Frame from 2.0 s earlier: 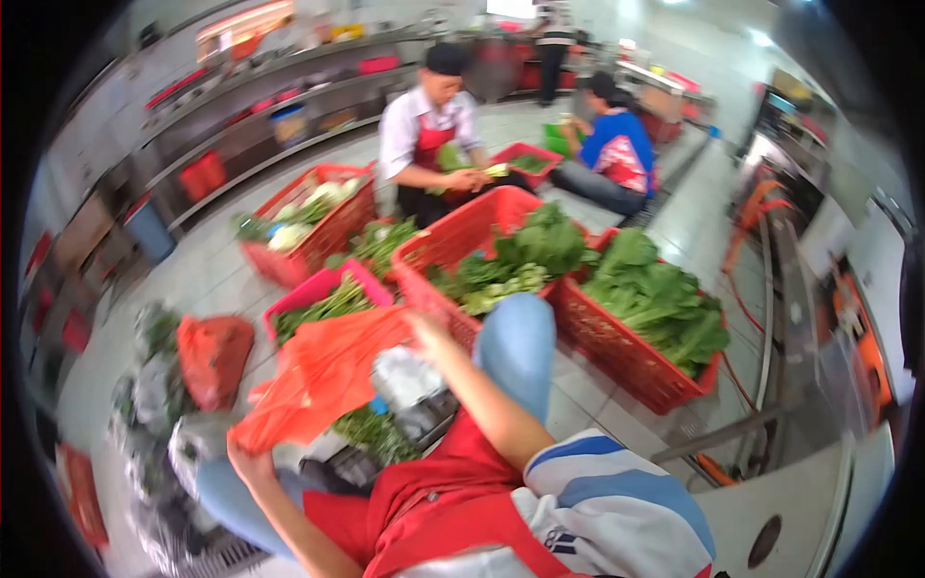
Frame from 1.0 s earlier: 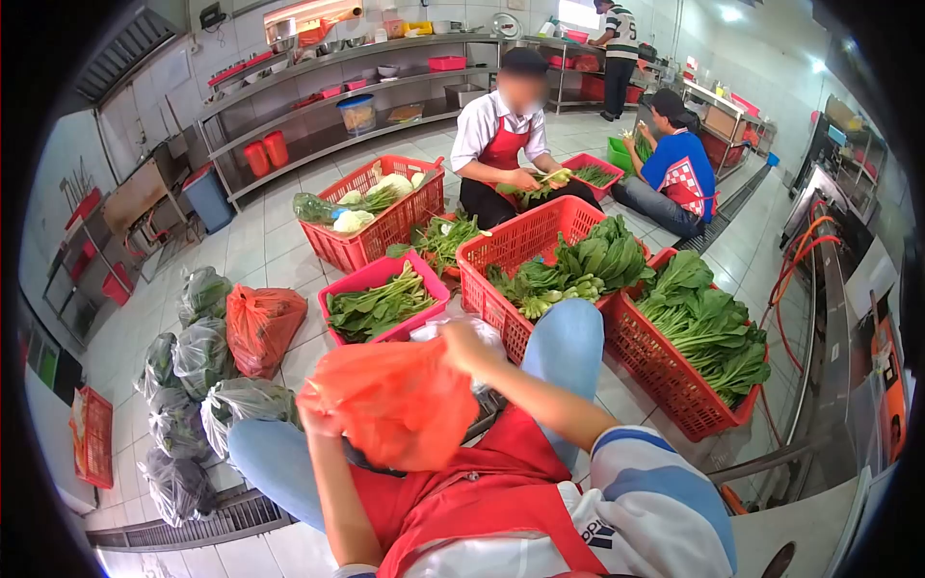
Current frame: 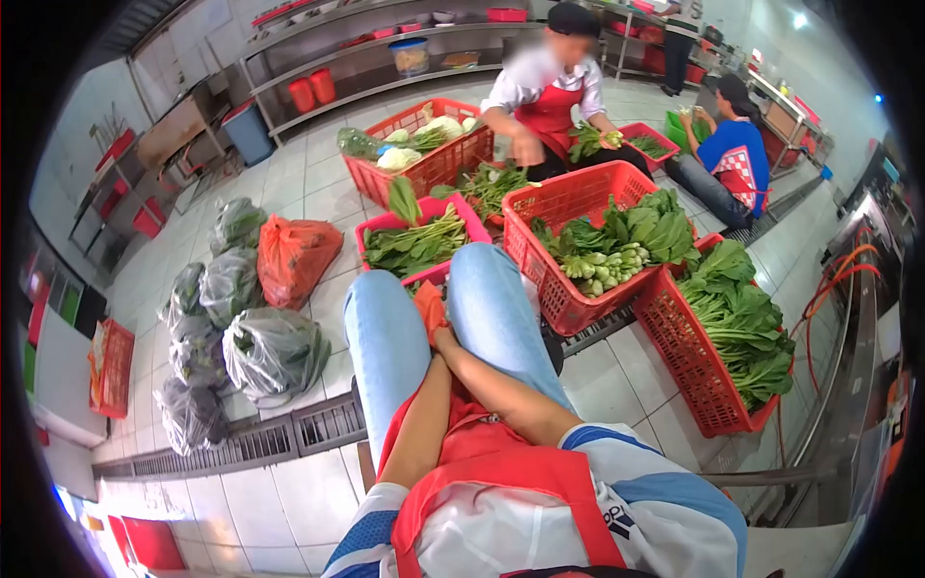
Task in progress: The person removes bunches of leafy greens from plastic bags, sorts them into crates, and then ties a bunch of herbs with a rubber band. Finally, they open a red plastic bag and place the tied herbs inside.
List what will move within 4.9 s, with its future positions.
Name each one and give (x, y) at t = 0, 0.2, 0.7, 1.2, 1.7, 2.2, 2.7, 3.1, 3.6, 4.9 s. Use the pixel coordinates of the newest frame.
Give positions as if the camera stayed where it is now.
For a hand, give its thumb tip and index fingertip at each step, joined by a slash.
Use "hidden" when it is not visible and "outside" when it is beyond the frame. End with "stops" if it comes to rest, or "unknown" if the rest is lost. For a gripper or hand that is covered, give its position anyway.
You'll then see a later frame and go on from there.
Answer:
empty orange plastic bag: (429, 305) (427, 304) (429, 305) (428, 334) (420, 340) (424, 322) (375, 297) (348, 276) (329, 314) (346, 283)
pile of leafy herbs: (408, 320) (408, 320) (408, 320) (408, 320) (408, 320) (408, 320) (408, 320) (408, 320) (408, 320) (436, 329)
left hand: (400, 335)/(415, 326) (405, 341)/(417, 333) (490, 327)/(498, 322) (452, 369)/(458, 364) (425, 351)/(430, 347) (413, 341)/(383, 316) (333, 318)/(334, 294) (284, 248)/(283, 237) (319, 310)/(314, 306) (427, 323)/(422, 315)
right hand: (436, 322)/(445, 315) (439, 318)/(448, 311) (441, 312)/(445, 313) (442, 345)/(448, 341) (440, 329)/(443, 316) (453, 287)/(455, 275) (443, 235)/(434, 224) (421, 273)/(423, 249) (368, 351)/(382, 323) (444, 314)/(452, 307)

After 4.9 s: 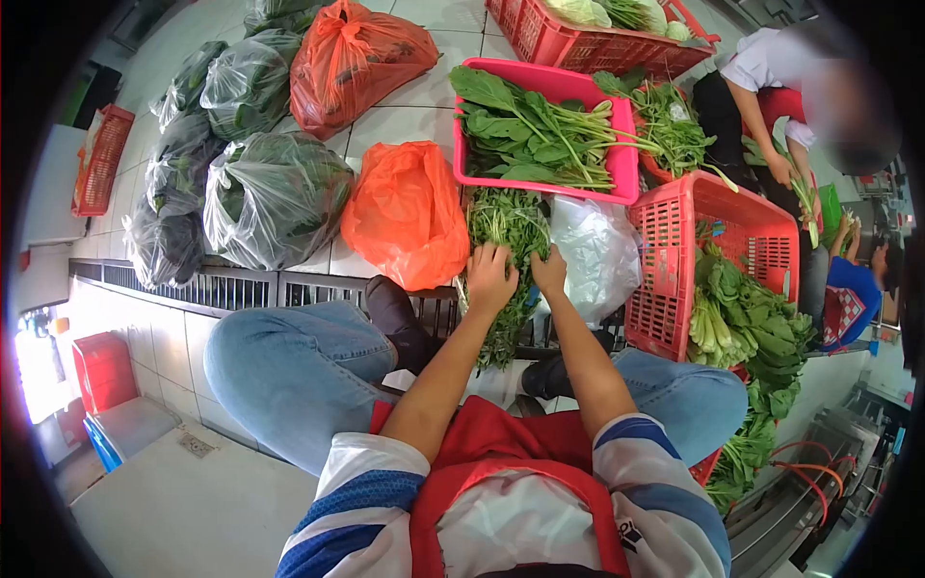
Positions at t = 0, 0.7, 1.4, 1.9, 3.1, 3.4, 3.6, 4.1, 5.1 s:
bunch of long-stemmed herbs: hidden hidden (550, 260) (555, 250) (597, 238) (602, 240) (588, 233) (538, 229) (550, 215)
left hand: (509, 270)/(507, 256) (515, 290)/(494, 265) (542, 240)/(549, 215) (504, 197)/(506, 184) (473, 256)/(460, 231) (453, 259)/(439, 239) (427, 260)/(402, 238) (404, 242)/(379, 237) (394, 221)/(383, 213)
right hand: (530, 252)/(543, 243) (558, 263)/(561, 261) (547, 265)/(562, 251) (549, 259)/(559, 247) (596, 231)/(595, 220) (612, 224)/(610, 218) (591, 219)/(593, 208) (532, 245)/(558, 225) (566, 214)/(571, 215)

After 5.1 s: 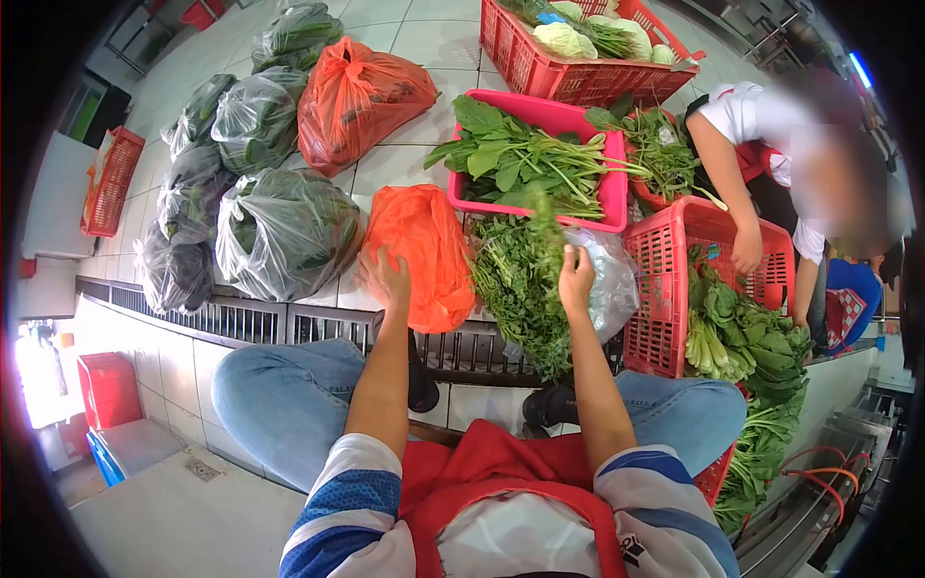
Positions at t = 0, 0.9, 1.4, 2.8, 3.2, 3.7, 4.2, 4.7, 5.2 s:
empty orange plastic bag: (422, 254) (306, 298) stops
bunch of long-stemmed herbs: (546, 249) (430, 223) (410, 238) (390, 256) (403, 244) (389, 262) (381, 242) (374, 240) (399, 242)
left hand: (398, 258)/(388, 250) (428, 203)/(428, 193) (433, 246)/(431, 222) (380, 248)/(404, 237) (404, 243)/(408, 230) (387, 235)/(385, 231) (381, 246)/(387, 237) (370, 234)/(379, 224) (420, 244)/(412, 218)
right hand: (562, 247)/(566, 248) (551, 289)/(557, 283) (422, 231)/(424, 217) (396, 232)/(398, 229) (427, 218)/(429, 214) (452, 152)/(455, 152) (413, 220)/(418, 209) (429, 175)/(419, 172) (425, 182)/(416, 185)

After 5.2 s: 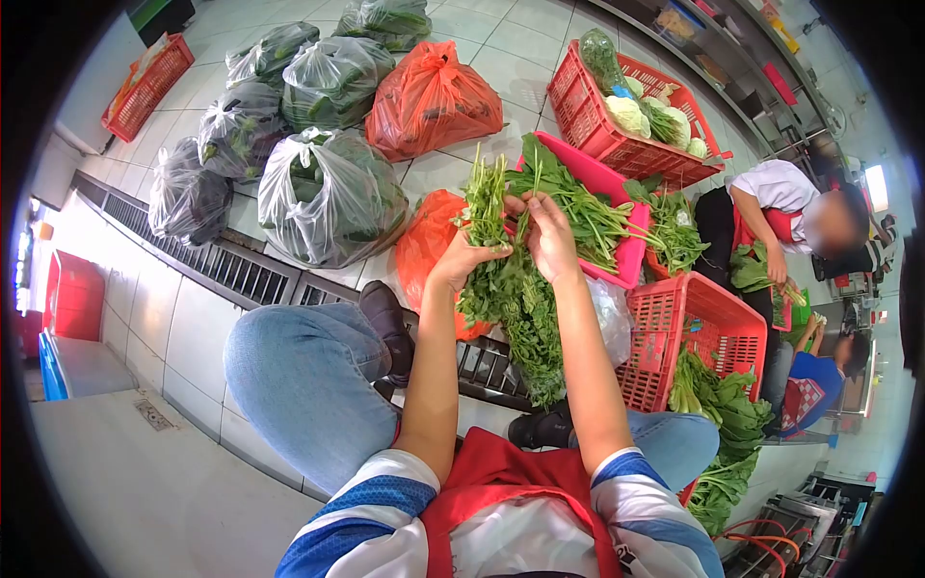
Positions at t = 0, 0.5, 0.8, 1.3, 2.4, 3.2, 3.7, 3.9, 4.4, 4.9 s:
bunch of long-stemmed herbs: (486, 240) (471, 239) (454, 240) (471, 245) (455, 239) (452, 239) (451, 246) (434, 250) (451, 250) (448, 244)
handful of loose herb sprigs: hidden hidden hidden hidden hidden (516, 214) (527, 216) (525, 250) (506, 256) (513, 238)
left hand: (506, 248)/(503, 224) (490, 257)/(489, 229) (476, 256)/(475, 229) (487, 252)/(485, 232) (480, 246)/(479, 226) (467, 225)/(467, 216) (471, 248)/(468, 227) (455, 255)/(452, 243) (469, 256)/(467, 243) (467, 242)/(468, 228)
right hand: (535, 198)/(524, 197) (549, 204)/(552, 198) (533, 218)/(532, 207) (496, 206)/(499, 209) (507, 215)/(505, 219) (511, 202)/(503, 207) (521, 182)/(517, 188) (508, 211)/(509, 214) (479, 219)/(486, 221) (487, 214)/(491, 216)

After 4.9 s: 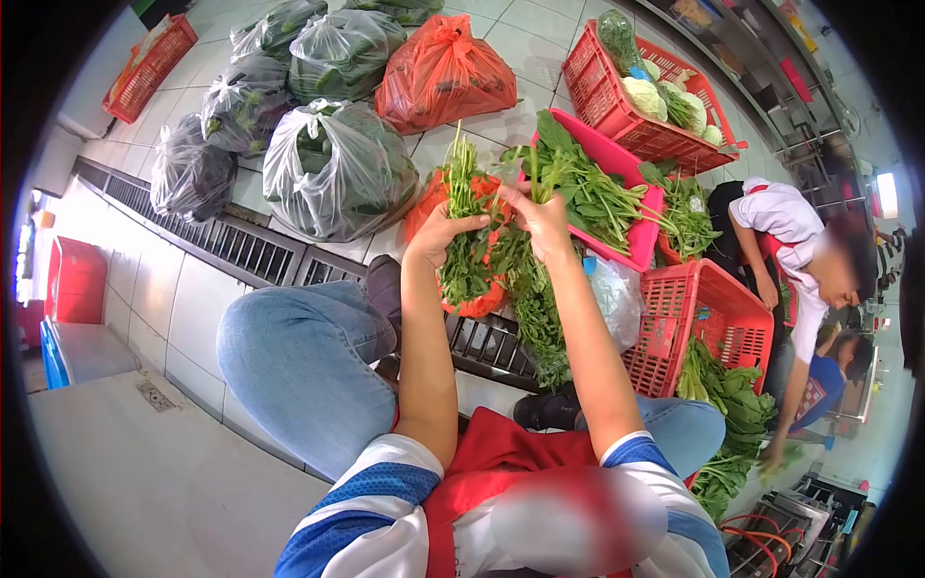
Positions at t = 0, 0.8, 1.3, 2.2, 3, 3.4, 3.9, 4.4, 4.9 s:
bunch of long-stemmed herbs: (462, 218) (460, 217) (432, 212) (454, 219) (455, 219) (461, 223) (462, 232) (457, 233) (434, 230)
handful of loose herb sprigs: (530, 214) (549, 211) (561, 210) (516, 231) (569, 204) (574, 194) (544, 213) (579, 213) (541, 217)
left hand: (483, 216)/(484, 202) (477, 219)/(482, 206) (445, 197)/(449, 196) (471, 211)/(468, 204) (474, 202)/(472, 197) (490, 221)/(489, 215) (487, 243)/(486, 228) (478, 247)/(477, 238) (456, 241)/(451, 235)
right hand: (504, 188)/(508, 191) (545, 164)/(537, 175) (558, 159)/(549, 170) (486, 202)/(489, 200) (543, 184)/(541, 183) (569, 174)/(571, 172) (509, 198)/(519, 203) (559, 197)/(557, 194) (518, 198)/(525, 191)

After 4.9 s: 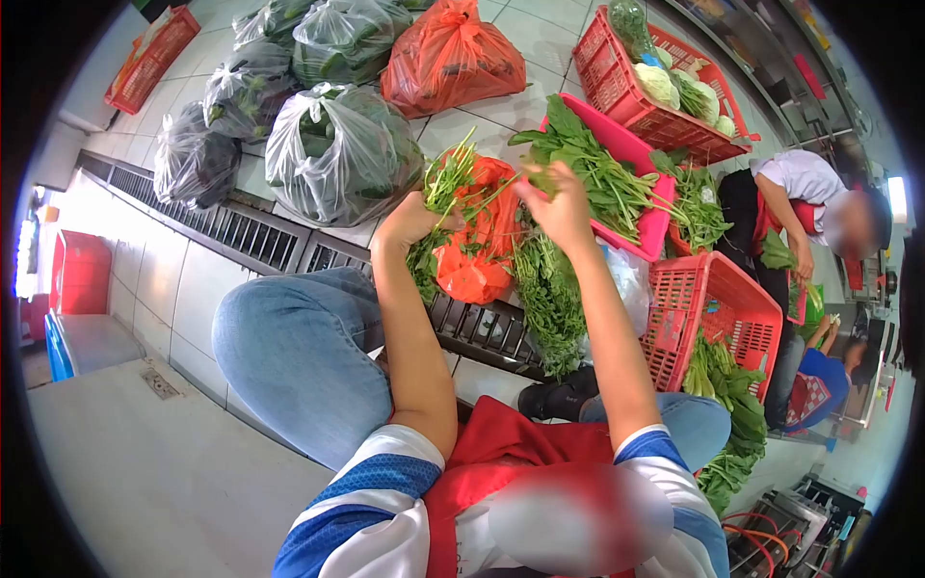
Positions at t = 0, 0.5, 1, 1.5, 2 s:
bunch of long-stemmed herbs: (438, 214) (437, 208) (449, 209) (458, 208) (438, 202)
handful of loose herb sprigs: (549, 202) (559, 200) (541, 213) (532, 215) (579, 192)
left hand: (460, 226)/(456, 220) (466, 219)/(461, 209) (479, 214)/(476, 200) (482, 203)/(483, 197) (443, 165)/(447, 174)
right hand: (525, 182)/(533, 176) (563, 164)/(566, 168) (517, 178)/(516, 176) (519, 169)/(515, 185) (584, 141)/(569, 156)

